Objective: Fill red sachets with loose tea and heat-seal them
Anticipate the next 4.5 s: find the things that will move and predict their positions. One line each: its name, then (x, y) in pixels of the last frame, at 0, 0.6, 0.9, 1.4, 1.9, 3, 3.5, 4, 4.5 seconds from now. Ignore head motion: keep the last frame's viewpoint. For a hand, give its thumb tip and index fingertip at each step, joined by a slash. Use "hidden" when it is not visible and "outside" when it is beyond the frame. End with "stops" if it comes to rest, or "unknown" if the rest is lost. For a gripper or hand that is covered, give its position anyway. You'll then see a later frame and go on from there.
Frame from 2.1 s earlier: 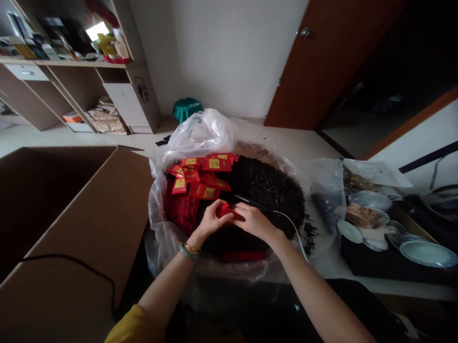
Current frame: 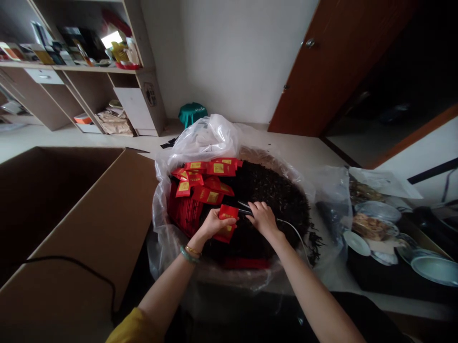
red tea sachet with gold label: (226, 223) (227, 229) (227, 230) (227, 229) (228, 229) (228, 225) (225, 225) (232, 227) (221, 191)
black corded handheld heat sealer: (248, 210) (241, 214) (240, 213) (242, 212) (242, 212) (243, 210) (249, 206) (254, 213) (260, 222)
left hand: (238, 220)/(235, 216) (241, 225)/(236, 221) (241, 224)/(236, 221) (240, 224)/(236, 224) (237, 218)/(235, 206) (237, 214)/(234, 209) (230, 209)/(228, 207) (229, 207)/(235, 210) (228, 200)/(223, 199)
right hand: (249, 214)/(247, 203) (236, 220)/(234, 211) (236, 219)/(235, 211) (238, 218)/(236, 211) (238, 218)/(237, 212) (240, 216)/(238, 209) (249, 214)/(248, 205) (238, 211)/(239, 214) (242, 208)/(241, 207)

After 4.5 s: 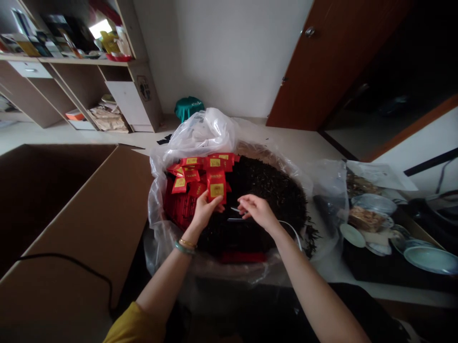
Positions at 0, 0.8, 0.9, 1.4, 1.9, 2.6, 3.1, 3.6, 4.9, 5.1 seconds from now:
red tea sachet with gold label: (217, 187) (203, 173) stops
red tea sachet with gold label: hidden hidden hidden (239, 249) (227, 216) (223, 227) (232, 212) (234, 213) (226, 214) (225, 214)
left hand: (224, 196)/(220, 194) (208, 189)/(196, 180) (212, 193)/(205, 185) (220, 202)/(218, 197) (228, 211)/(226, 204) (227, 216)/(230, 209) (225, 207)/(223, 209) (235, 221)/(233, 202) (228, 218)/(225, 204) (227, 218)/(223, 202)
right hand: (238, 203)/(237, 203) (236, 250)/(234, 247) (235, 249)/(234, 246) (238, 244)/(235, 246) (235, 207)/(233, 207) (228, 213)/(229, 217) (229, 213)/(228, 213) (232, 215)/(229, 216) (243, 230)/(242, 230) (249, 250)/(233, 229)

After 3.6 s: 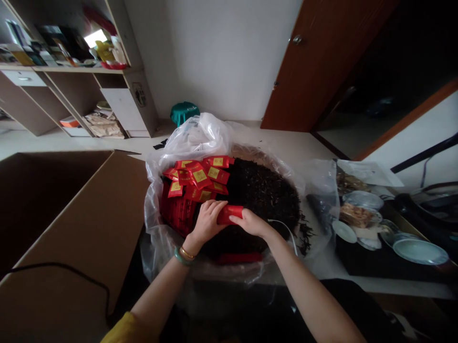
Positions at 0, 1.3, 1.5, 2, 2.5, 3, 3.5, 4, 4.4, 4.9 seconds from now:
red tea sachet with gold label: (230, 214) (221, 216) (220, 216) (218, 215) (217, 214) stops
handful of dark tea leaves: hidden hidden hidden (233, 235) (244, 204) (224, 204) (224, 208) (218, 206) stops
left hand: (231, 223)/(228, 204) (224, 220)/(220, 206) (223, 220)/(218, 205) (222, 217)/(214, 206) (221, 217)/(214, 206) (221, 218)/(214, 205) (220, 218)/(214, 205) stops
right hand: (227, 217)/(225, 218) (239, 231)/(238, 231) (246, 250)/(229, 231) (241, 243)/(230, 233) (238, 215)/(233, 206) (225, 210)/(218, 199) (222, 212)/(218, 208) (222, 207)/(210, 201) (221, 213)/(212, 201) (219, 213)/(217, 213)

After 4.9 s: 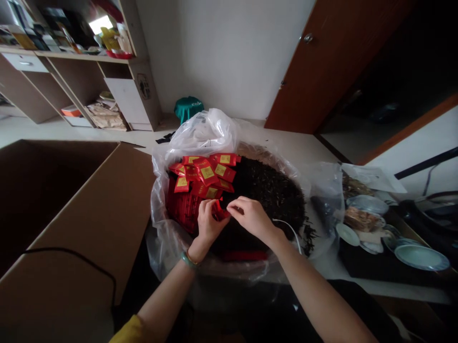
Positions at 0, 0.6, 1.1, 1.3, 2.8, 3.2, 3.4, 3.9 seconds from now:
red tea sachet with gold label: (222, 210) (220, 210) (224, 210) (232, 223) (227, 214) (225, 214) (227, 215) (227, 218)
left hand: (224, 213)/(218, 202) (224, 214)/(218, 202) (231, 216)/(222, 199) (236, 221)/(233, 204) (231, 220)/(225, 204) (230, 217)/(224, 203) (230, 219)/(227, 202) (230, 218)/(231, 203)
right hand: (228, 210)/(225, 210) (224, 214)/(221, 209) (236, 203)/(228, 196) (238, 209)/(231, 193) (233, 207)/(228, 208) (240, 242)/(227, 231) (237, 245)/(224, 229) (248, 229)/(240, 225)

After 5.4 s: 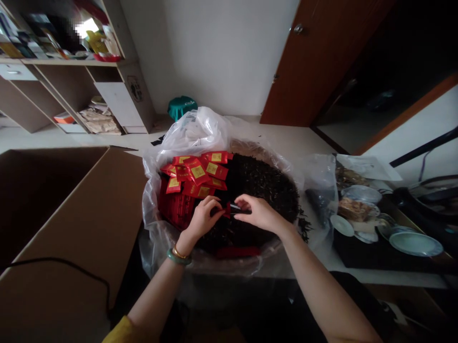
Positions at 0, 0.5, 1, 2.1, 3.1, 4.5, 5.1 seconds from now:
red tea sachet with gold label: (223, 212) (225, 213) (222, 220) (220, 220) (220, 223) (219, 223) (216, 223)
black corded handheld heat sealer: (240, 210) hidden hidden (234, 202) (230, 205) (228, 206) (226, 206)
left hand: (223, 209)/(222, 210) (223, 204)/(220, 206) (230, 213)/(230, 210) (229, 215)/(228, 213) (231, 217)/(226, 219) (225, 208)/(224, 204) (222, 207)/(222, 204)
right hand: (236, 217)/(234, 207) (229, 203)/(227, 201) (228, 202)/(228, 202) (228, 210)/(229, 196) (227, 211)/(225, 203) (227, 213)/(227, 209) (225, 211)/(223, 206)

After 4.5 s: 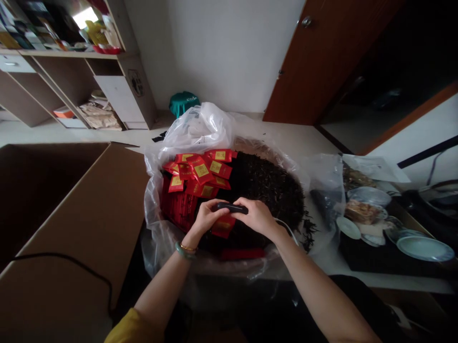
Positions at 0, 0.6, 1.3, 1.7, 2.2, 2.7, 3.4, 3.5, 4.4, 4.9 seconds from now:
red tea sachet with gold label: (223, 224) (220, 224) (223, 220) (217, 216) (228, 223) (221, 181) (229, 175) stops
red tea sachet with gold label: hidden hidden hidden hidden hidden hidden (242, 252) (242, 252) (234, 238) (233, 237)
black corded handheld heat sealer: (235, 208) (233, 208) (236, 203) (243, 200) (245, 206) (246, 213) stops
left hand: (229, 209)/(228, 204) (227, 207)/(226, 204) (231, 210)/(226, 196) (219, 198)/(217, 202) (223, 200)/(226, 210) (232, 192)/(225, 189) (224, 199)/(223, 193) (227, 212)/(228, 208) (224, 235)/(222, 241) (225, 229)/(222, 236)
right hand: (232, 214)/(232, 209) (229, 211)/(227, 206) (233, 206)/(231, 198) (240, 203)/(241, 197) (231, 203)/(231, 206) (236, 204)/(237, 208) (235, 251)/(234, 247) (236, 249)/(234, 246) (236, 230)/(238, 231) (236, 232)/(236, 231)

